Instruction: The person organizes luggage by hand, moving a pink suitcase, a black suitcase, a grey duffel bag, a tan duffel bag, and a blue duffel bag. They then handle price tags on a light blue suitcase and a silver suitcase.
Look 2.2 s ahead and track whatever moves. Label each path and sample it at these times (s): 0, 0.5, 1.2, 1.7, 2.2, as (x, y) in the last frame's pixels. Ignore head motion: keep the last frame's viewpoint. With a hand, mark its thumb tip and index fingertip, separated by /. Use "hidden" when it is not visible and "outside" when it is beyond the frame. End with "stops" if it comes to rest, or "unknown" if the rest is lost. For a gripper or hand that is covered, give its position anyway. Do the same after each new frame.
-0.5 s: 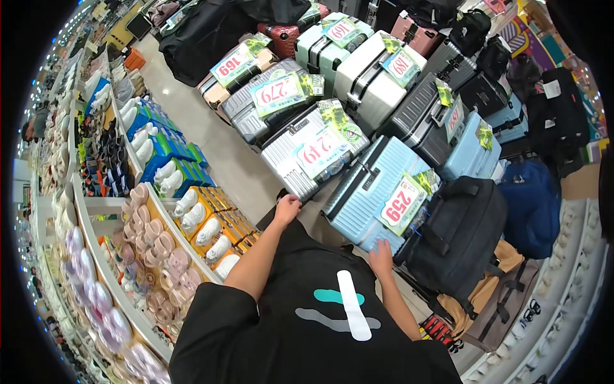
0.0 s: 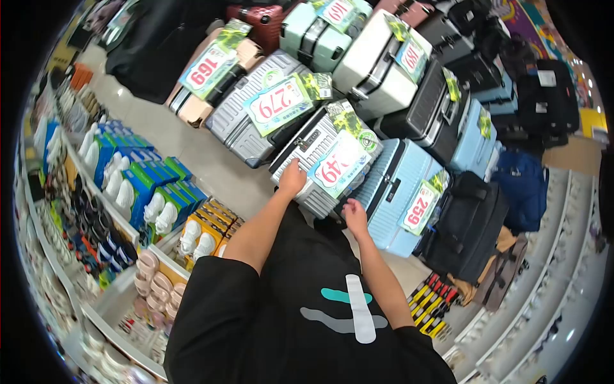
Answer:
left hand: (301, 171)/(297, 162) (311, 174)/(307, 167) (313, 171)/(320, 178) stops
right hand: (347, 206)/(348, 202) (354, 180)/(352, 180) stops

